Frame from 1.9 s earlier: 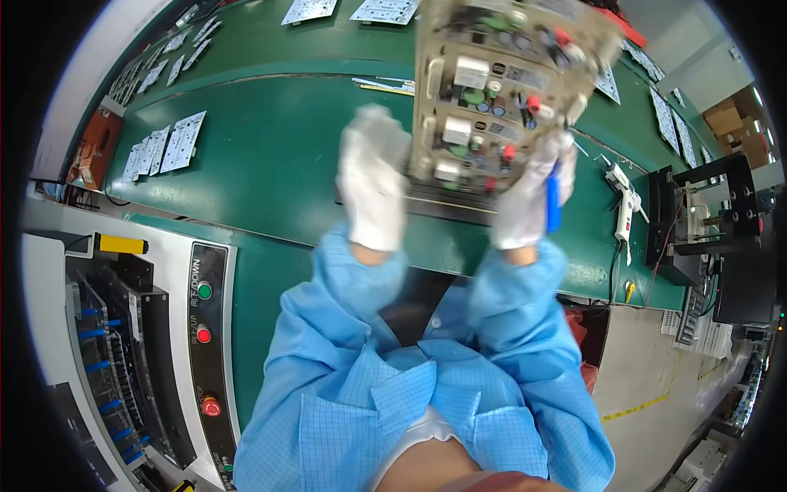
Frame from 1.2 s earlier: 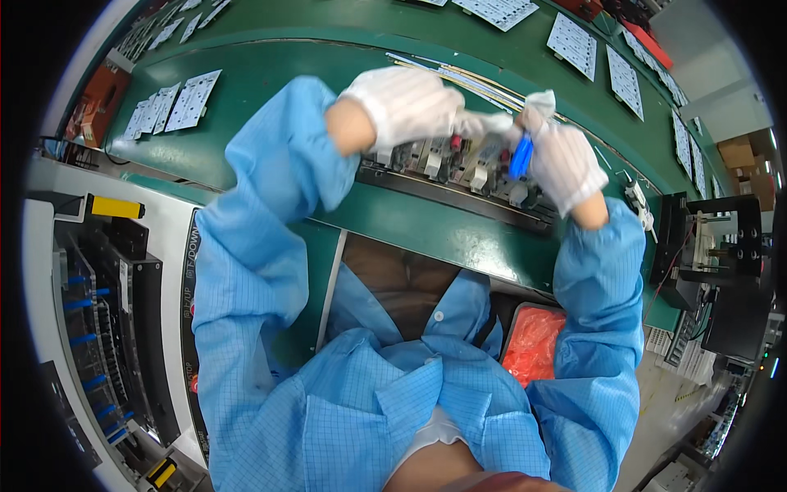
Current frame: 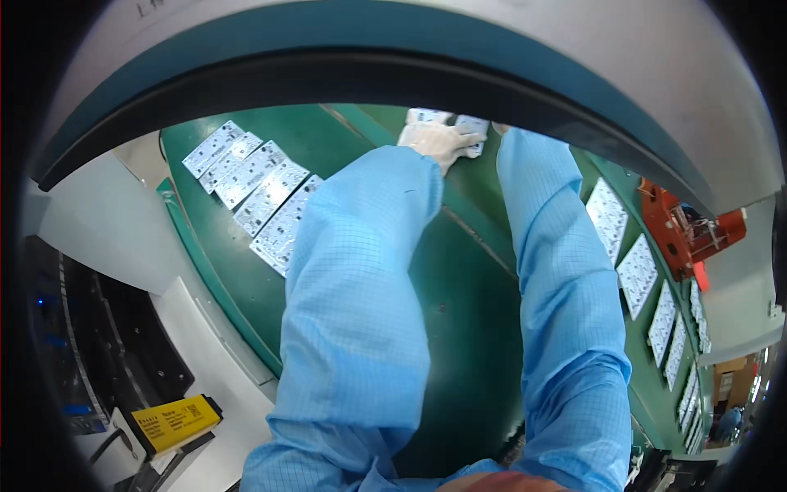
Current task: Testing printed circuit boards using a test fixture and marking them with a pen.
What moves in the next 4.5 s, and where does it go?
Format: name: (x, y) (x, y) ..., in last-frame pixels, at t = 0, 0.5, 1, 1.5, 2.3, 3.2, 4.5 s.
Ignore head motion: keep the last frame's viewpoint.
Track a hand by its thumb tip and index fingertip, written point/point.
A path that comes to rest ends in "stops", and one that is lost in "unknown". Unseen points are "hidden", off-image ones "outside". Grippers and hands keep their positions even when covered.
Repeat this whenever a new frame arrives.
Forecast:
blue pen: hidden (539, 161) (590, 150) hidden outside (463, 374) (488, 359)
four-board circuit panel: hidden (537, 147) (563, 143) (687, 429) (644, 471) (412, 356) (425, 323)
left hand: (473, 153)/(478, 137) (480, 163)/(474, 140) (555, 230)/(545, 191) (544, 488)/(570, 457) (587, 396)/(600, 375) outside outside
right hand: (493, 106)/(497, 97) (522, 154)/(532, 147) (575, 139)/(572, 136) unknown

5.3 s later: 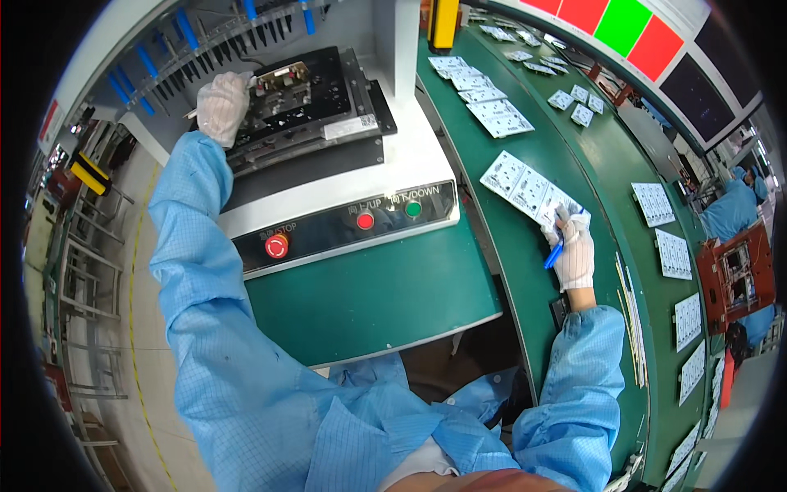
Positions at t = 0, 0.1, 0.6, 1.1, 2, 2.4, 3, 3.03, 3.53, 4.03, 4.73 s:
blue pen: (555, 255) (554, 254) (548, 241) (306, 117) (379, 170) (460, 261) (429, 262) (428, 262) (296, 351) (560, 380) (579, 463)
four-board circuit panel: (532, 193) (531, 191) (494, 157) (244, 109) (245, 108) hidden hidden hidden hidden hidden hidden
four-board circuit panel: (264, 86) (261, 84) (234, 206) (300, 317) (298, 316) (298, 316) (298, 316) (298, 316) (301, 314) (530, 299) (656, 386)
left hand: (243, 84)/(244, 80) (238, 81)/(240, 77) (204, 227)/(197, 225) (321, 350)/(321, 340) (208, 279)/(193, 258) (199, 282)/(197, 266) (198, 279)/(195, 265) (199, 279)/(196, 265) (177, 297)/(159, 286) (459, 332)/(453, 265) (655, 311)/(664, 332)
right hand: (547, 233)/(561, 208) (546, 230)/(559, 206) (527, 206)/(533, 188) (287, 112)/(298, 94) (351, 118)/(359, 121) (464, 222)/(460, 214) (428, 233)/(431, 234) (427, 233)/(430, 235) (282, 356)/(285, 343) (576, 338)/(558, 295) (599, 442)/(604, 445)

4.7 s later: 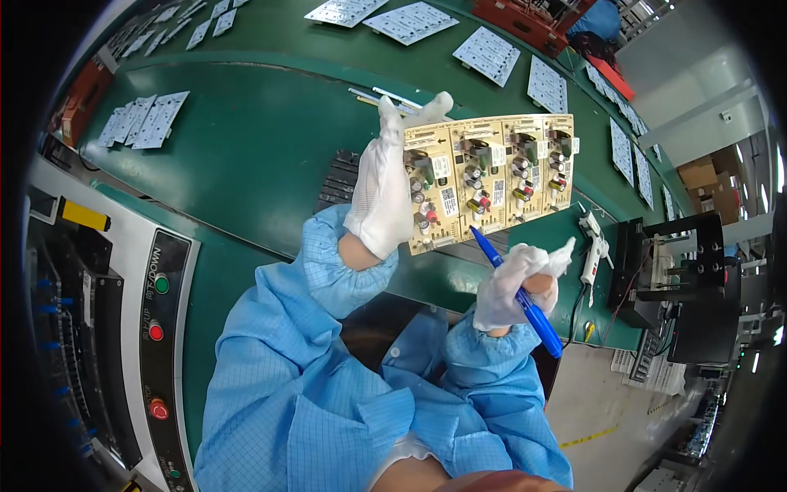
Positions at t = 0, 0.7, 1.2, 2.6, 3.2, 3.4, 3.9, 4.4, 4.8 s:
blue pen: (516, 293) (521, 276) (514, 294) (605, 276) (560, 225) (549, 188) (589, 220) (421, 260) (435, 294)
four-board circuit panel: (486, 176) (470, 189) (465, 190) (466, 196) (444, 199) (441, 180) (423, 160) (451, 110) (490, 128)
left hand: (381, 109)/(448, 104) (353, 120)/(424, 119) (356, 123)/(423, 118) (334, 120)/(405, 123) (359, 113)/(377, 122) (377, 107)/(374, 95) (284, 116)/(341, 133) (338, 133)/(376, 127) (354, 136)/(392, 145)
right hand: (514, 256)/(523, 252) (517, 243)/(521, 257) (520, 253)/(526, 251) (626, 251)/(610, 248) (541, 190)/(536, 179) (523, 193)/(524, 151) (593, 175)/(572, 157) (402, 224)/(398, 220) (405, 253)/(398, 256)

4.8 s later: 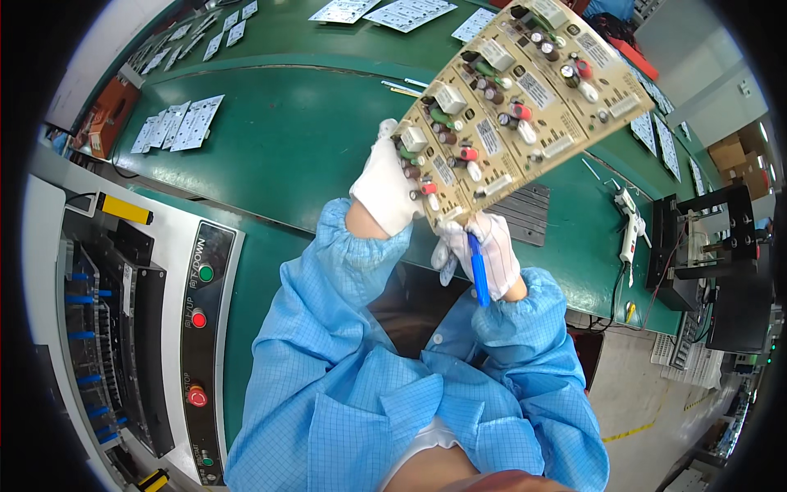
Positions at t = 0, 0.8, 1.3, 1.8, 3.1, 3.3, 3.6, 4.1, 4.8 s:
blue pen: (477, 268) (537, 197) (591, 193) (492, 207) hidden hidden hidden outside (277, 151)
four-board circuit panel: (516, 105) (321, 55) (509, 113) (459, 177) (390, 14) hidden hidden hidden hidden
four-board circuit panel: hidden hidden hidden hidden hidden hidden hidden outside (257, 161)
left hand: (391, 122)/(427, 130) (249, 107)/(272, 102) (311, 104)/(263, 83) (434, 171)/(422, 158) (288, 36)/(285, 31) (284, 35)/(281, 29) (282, 36)/(280, 29) (276, 63)/(292, 45) (116, 360)/(96, 346)
right hand: (447, 228)/(440, 233) (539, 173)/(550, 166) (563, 124)/(556, 117) (480, 185)/(495, 162) outside (312, 10)/(315, 6) (306, 6)/(312, 6) outside (260, 163)/(244, 135)

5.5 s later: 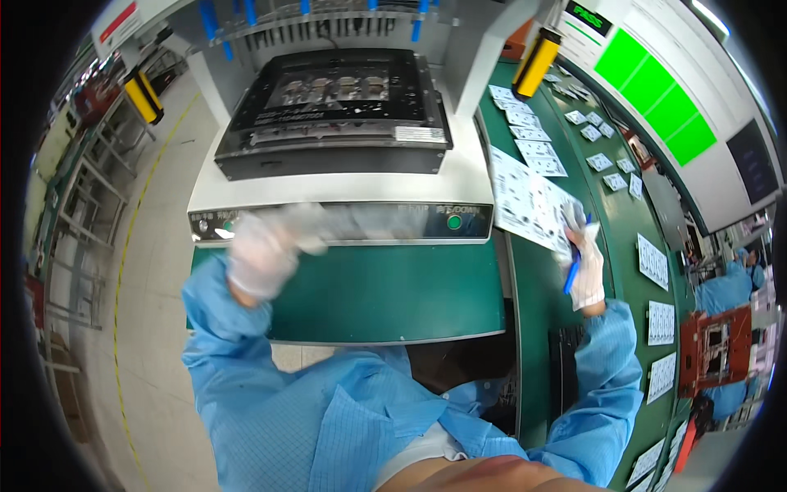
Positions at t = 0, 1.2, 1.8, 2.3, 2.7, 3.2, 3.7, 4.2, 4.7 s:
blue pen: (574, 264) (379, 77) (341, 90) (327, 91) (474, 265) (348, 349) (531, 314) (527, 430) (560, 451)
four-board circuit panel: (357, 223) (378, 294) (378, 294) (378, 294) (378, 294) (383, 295) (493, 261) (606, 299) (612, 328)
four-board circuit panel: (535, 204) (330, 89) (316, 90) (325, 88) (334, 93) (334, 93) hidden hidden hidden
thin circuit board edge strip: hidden hidden hidden hidden hidden hidden (562, 395) (562, 395) (588, 403)
left hand: (303, 228)/(314, 208) (246, 210)/(250, 195) (244, 209)/(251, 195) (241, 207)/(247, 193) (225, 231)/(220, 216) (217, 228)/(214, 210) (354, 287)/(383, 271) (575, 309)/(582, 254) (590, 265)/(608, 273)
right hand: (556, 242)/(563, 220) (362, 60)/(376, 60) (334, 87)/(347, 83) (326, 92)/(337, 85) (488, 224)/(476, 224) (347, 329)/(360, 306) (527, 288)/(526, 287) (558, 415)/(574, 408) (576, 448)/(588, 438)

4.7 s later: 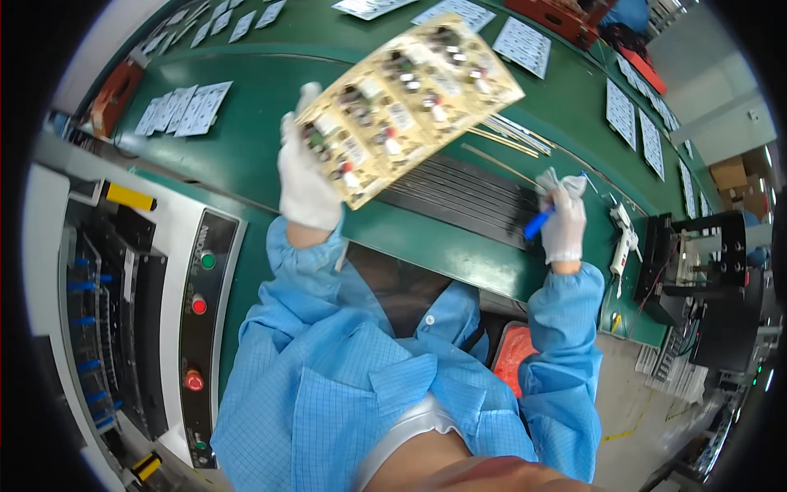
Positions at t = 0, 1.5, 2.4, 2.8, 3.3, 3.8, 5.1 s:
blue pen: (537, 223) (559, 215) (579, 230) (571, 228) (580, 204) (511, 235) (534, 183)
four-board circuit panel: (403, 105) (444, 149) (473, 206) (466, 192) (472, 188) (482, 117) (462, 171)
left hand: (289, 118)/(321, 88) (329, 106)/(383, 86) (395, 149)/(400, 116) (389, 137)/(403, 114) (404, 146)/(401, 120) (379, 134)/(410, 118) (464, 136)/(460, 126)
right hand: (548, 202)/(545, 184) (555, 172)/(560, 164) (551, 208)/(568, 180) (542, 206)/(565, 180) (564, 171)/(562, 155) (510, 176)/(507, 158) (516, 153)/(533, 155)

